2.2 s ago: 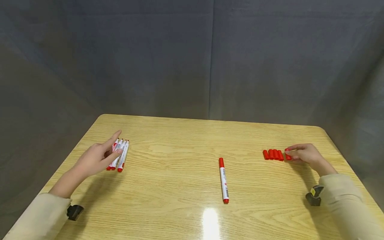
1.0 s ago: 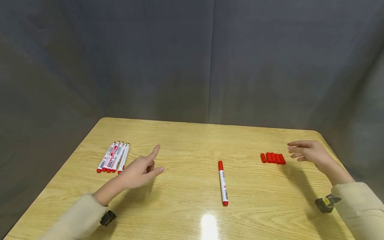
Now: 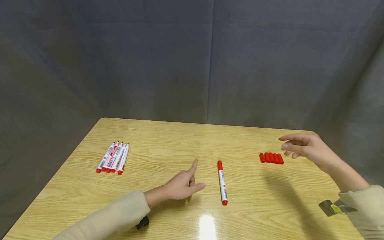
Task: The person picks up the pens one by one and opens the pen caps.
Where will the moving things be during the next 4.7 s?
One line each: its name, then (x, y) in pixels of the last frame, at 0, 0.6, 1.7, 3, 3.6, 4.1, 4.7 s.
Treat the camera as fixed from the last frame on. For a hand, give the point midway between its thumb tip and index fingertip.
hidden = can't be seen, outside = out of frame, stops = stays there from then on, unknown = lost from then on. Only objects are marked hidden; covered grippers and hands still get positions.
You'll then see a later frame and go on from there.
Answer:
white marker pen with red end: (223, 185) (223, 185) (220, 183) (225, 171) (229, 169) (228, 167) (229, 164)
red marker cap: (220, 165) (220, 165) (221, 164) (232, 149) (237, 145) (239, 143) (241, 142)
left hand: (201, 169) (217, 174) (219, 177) (224, 166) (228, 165) (228, 161) (230, 159)
right hand: (276, 142) (267, 136) (259, 138) (238, 140) (231, 142) (233, 141) (235, 138)

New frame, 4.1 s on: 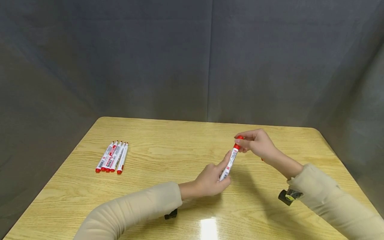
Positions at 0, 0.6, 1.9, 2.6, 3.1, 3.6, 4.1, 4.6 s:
white marker pen with red end: (229, 166) (229, 163) (227, 155) (224, 159) (212, 167) (189, 154) (169, 148) (143, 143)
red marker cap: (239, 142) (241, 141) (240, 132) (235, 136) (265, 120) (259, 123) (268, 125) (271, 129)
left hand: (229, 160) (230, 158) (228, 152) (223, 156) (213, 165) (191, 153) (172, 147) (148, 142)
right hand: (233, 139) (235, 137) (234, 134) (230, 136) (258, 114) (255, 120) (262, 122) (264, 128)

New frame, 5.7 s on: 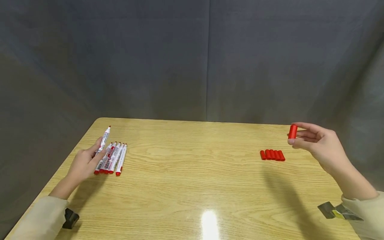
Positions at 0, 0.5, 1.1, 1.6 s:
white marker pen with red end: (102, 143) (98, 150) (99, 156) (99, 157)
red marker cap: (293, 133) (298, 131) (302, 131) (308, 132)
left hand: (110, 141) (106, 147) (107, 153) (108, 157)
right hand: (285, 133) (291, 133) (294, 132) (298, 133)

